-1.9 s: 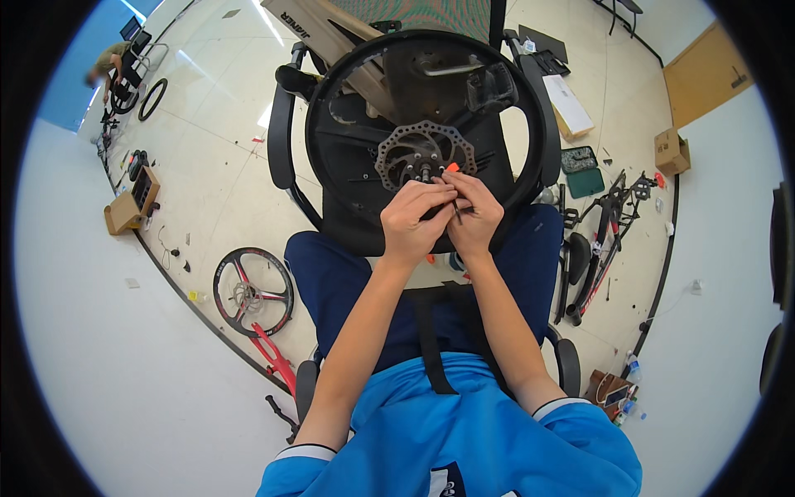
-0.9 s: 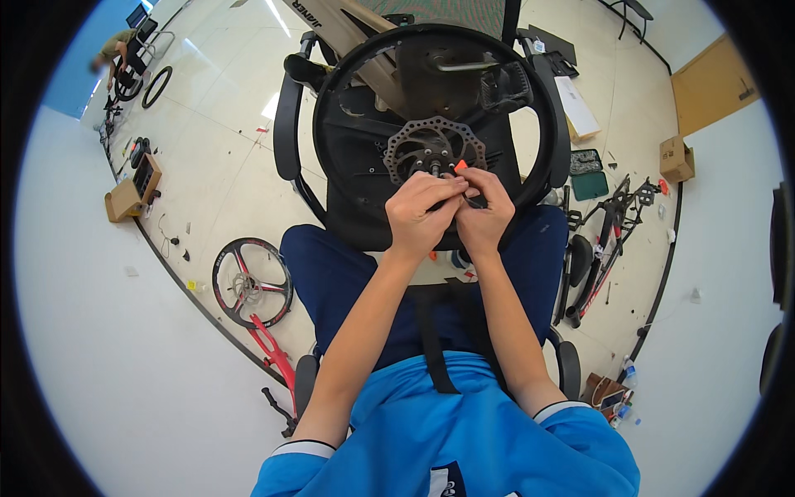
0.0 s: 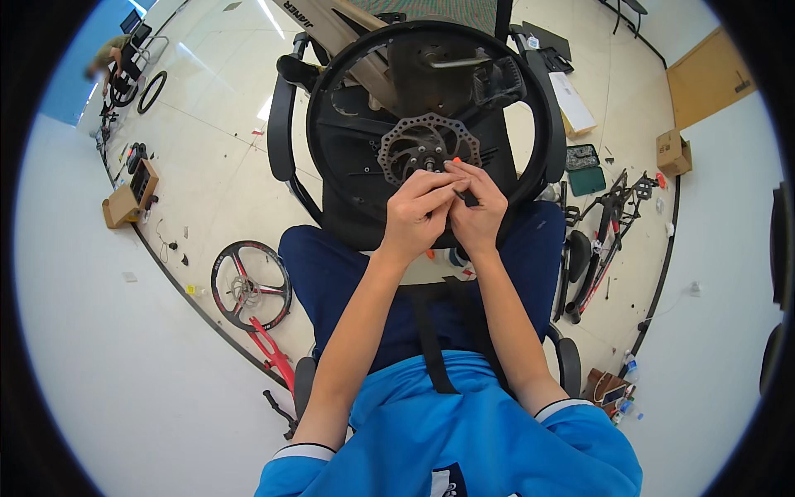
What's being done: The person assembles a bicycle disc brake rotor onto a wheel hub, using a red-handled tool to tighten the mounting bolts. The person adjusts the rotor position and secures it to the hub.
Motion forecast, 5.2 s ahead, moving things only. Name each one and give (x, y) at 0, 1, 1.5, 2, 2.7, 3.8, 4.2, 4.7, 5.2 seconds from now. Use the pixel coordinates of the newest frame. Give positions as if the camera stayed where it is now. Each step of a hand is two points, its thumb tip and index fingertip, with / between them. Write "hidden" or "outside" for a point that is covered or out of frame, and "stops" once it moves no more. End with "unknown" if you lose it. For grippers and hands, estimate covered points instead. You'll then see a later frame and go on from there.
black L-shaped hex key: (462, 195) (465, 218) (461, 213) (451, 213) (447, 211) (432, 219) (435, 210) (436, 208) (430, 213)
left hand: (451, 190)/(461, 180) (436, 202)/(433, 187) (446, 209)/(455, 197) (442, 207)/(448, 201) (441, 206)/(444, 196) (421, 206)/(432, 192) (421, 203)/(423, 192) (424, 203)/(427, 194) (424, 202)/(430, 192)
right hand: (456, 182)/(452, 165) (447, 188)/(452, 179) (444, 190)/(446, 177) (441, 186)/(444, 174) (438, 187)/(446, 178) (425, 189)/(429, 178) stops

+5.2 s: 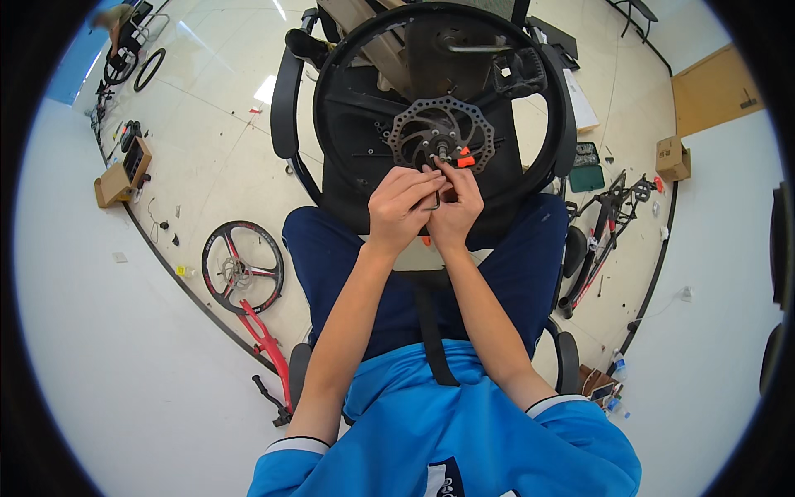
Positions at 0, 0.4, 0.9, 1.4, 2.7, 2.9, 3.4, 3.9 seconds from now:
black L-shaped hex key: (437, 199) (435, 205) (426, 189) (428, 177) (437, 178) (438, 179) (433, 168) (433, 168)
left hand: (433, 187)/(440, 177) (431, 186)/(435, 176) (423, 172)/(429, 162) (424, 173)/(428, 159) (432, 165)/(440, 154) (431, 166)/(441, 155) (439, 161)/(430, 158) (437, 161)/(432, 155)
right hand: (434, 176)/(436, 159) (435, 175)/(436, 161) (427, 165)/(429, 148) (424, 163)/(429, 144) (438, 156)/(443, 140) (436, 159)/(439, 142) (433, 151)/(440, 145) (433, 149)/(440, 140)

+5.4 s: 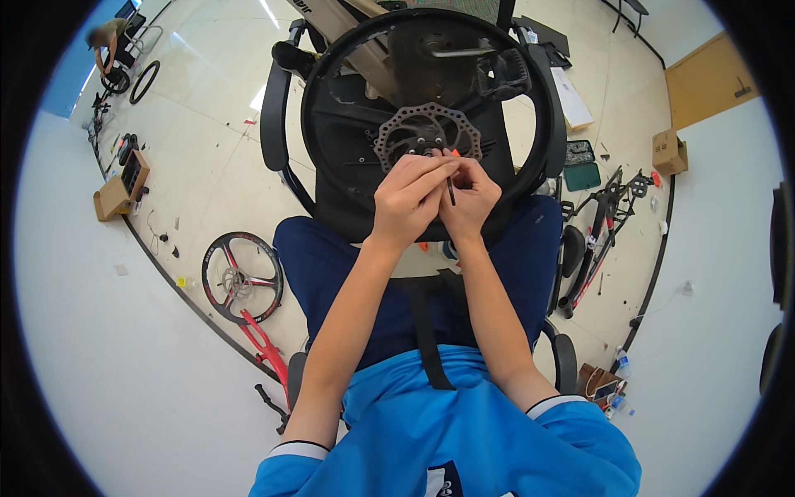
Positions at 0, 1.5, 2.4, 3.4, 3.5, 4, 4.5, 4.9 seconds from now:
black L-shaped hex key: (451, 189) (459, 178) (470, 215) (441, 208) (442, 207) (451, 200) (441, 191) (446, 199)
left hand: (440, 172)/(452, 161) (439, 169)/(447, 157) (452, 216)/(451, 202) (435, 201)/(442, 191) (436, 201)/(443, 192) (438, 198)/(442, 185) (442, 199)/(436, 192) (442, 196)/(449, 180)
right hand: (441, 157)/(443, 154) (449, 162)/(447, 142) (452, 181)/(458, 176) (438, 181)/(437, 164) (439, 186)/(437, 168) stops

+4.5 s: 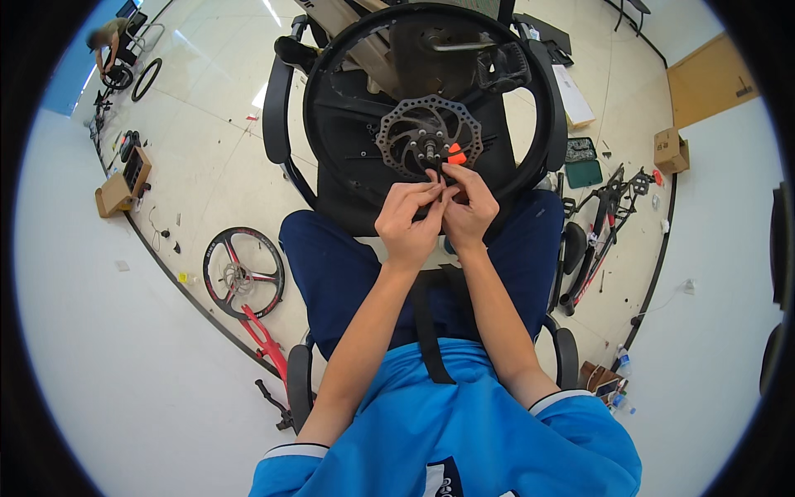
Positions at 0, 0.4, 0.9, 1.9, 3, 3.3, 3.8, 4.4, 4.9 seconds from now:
black L-shaped hex key: (442, 184) (447, 191) (451, 203) (463, 191) (458, 212) (452, 163) (451, 168) (452, 165) (446, 170)
left hand: (443, 191)/(437, 184) (443, 189)/(449, 172) (441, 192)/(452, 182) (450, 193)/(459, 182) (450, 222)/(457, 211) (451, 192)/(459, 185) (447, 187)/(456, 179) (450, 164)/(453, 154) (453, 170)/(453, 161)
right hand: (441, 178)/(446, 166) (443, 178)/(444, 161) (443, 178)/(442, 160) (442, 170)/(445, 156) (446, 206)/(451, 193) (446, 169)/(452, 155) (439, 160)/(448, 152) (454, 160)/(445, 141) (444, 156)/(448, 145)

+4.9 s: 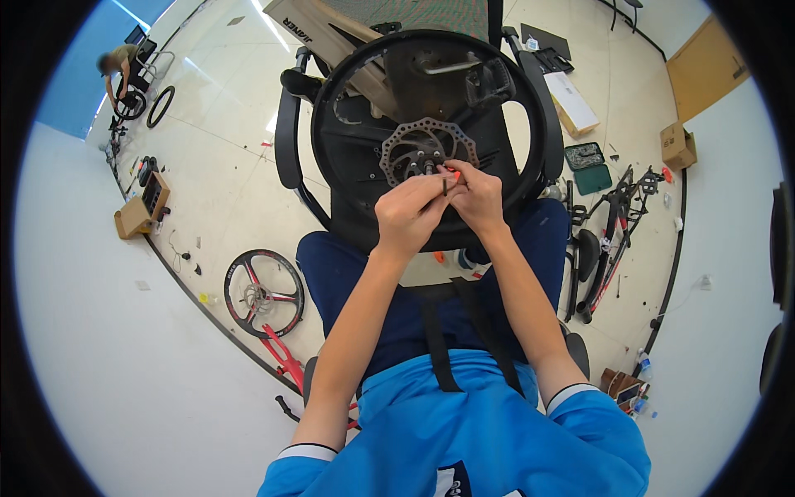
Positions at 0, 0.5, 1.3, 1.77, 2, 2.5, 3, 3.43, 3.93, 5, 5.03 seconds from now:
black L-shaped hex key: (445, 188) (398, 227) (415, 213) (411, 211) (410, 212) (428, 208) (423, 218) (416, 213) (413, 219) (396, 259) (394, 261)
small rotor bolt: hidden (451, 169) (423, 182) (423, 185) (423, 180) (430, 177) stops
left hand: (452, 187)/(450, 178) (421, 222)/(417, 214) (422, 206)/(420, 198) (420, 203)/(419, 196) (423, 202)/(418, 195) (419, 202)/(429, 188) (423, 210)/(433, 194) (430, 203)/(431, 185) (422, 204)/(424, 181) (405, 238)/(399, 230) (404, 239)/(399, 231)
right hand: (445, 174)/(448, 164) (457, 173)/(461, 164) (429, 183)/(420, 189) (428, 184)/(429, 195) (429, 180)/(420, 186) (430, 172)/(429, 181) (428, 175)/(419, 180) (431, 175)/(415, 173) stops

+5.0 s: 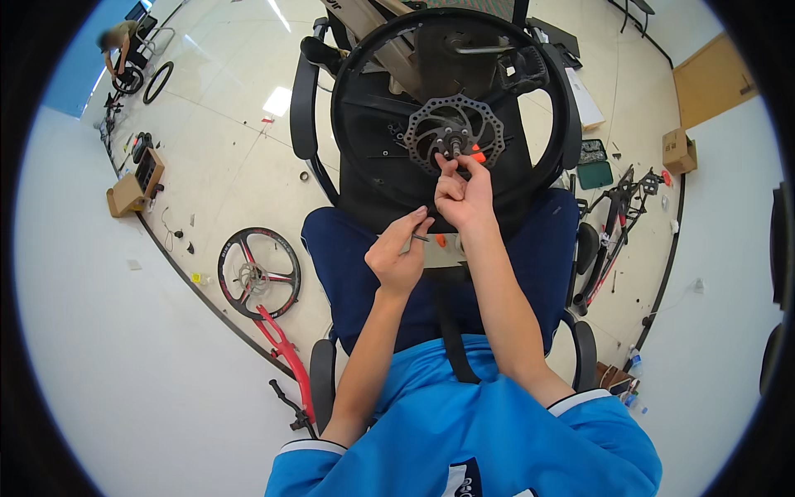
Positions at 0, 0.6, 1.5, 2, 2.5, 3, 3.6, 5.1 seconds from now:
black L-shaped hex key: (414, 239) (402, 246) (411, 244) (434, 222) (439, 195) (436, 177) (432, 174) (419, 155)
small rotor bolt: (448, 154) (449, 151) (459, 193) (439, 184) (435, 151) stops
left hand: (425, 217)/(421, 207) (409, 232)/(407, 222) (416, 237)/(417, 226) (426, 210)/(436, 198) (431, 182)/(441, 167) (433, 169)/(434, 160) (428, 164)/(434, 155) (414, 162)/(414, 155)
right hand: (454, 154)/(437, 151) (452, 150)/(445, 154) (473, 190)/(463, 195) (447, 183)/(432, 186) (443, 150)/(428, 153) (442, 147)/(426, 145) (441, 142)/(433, 153) (444, 145)/(421, 144)

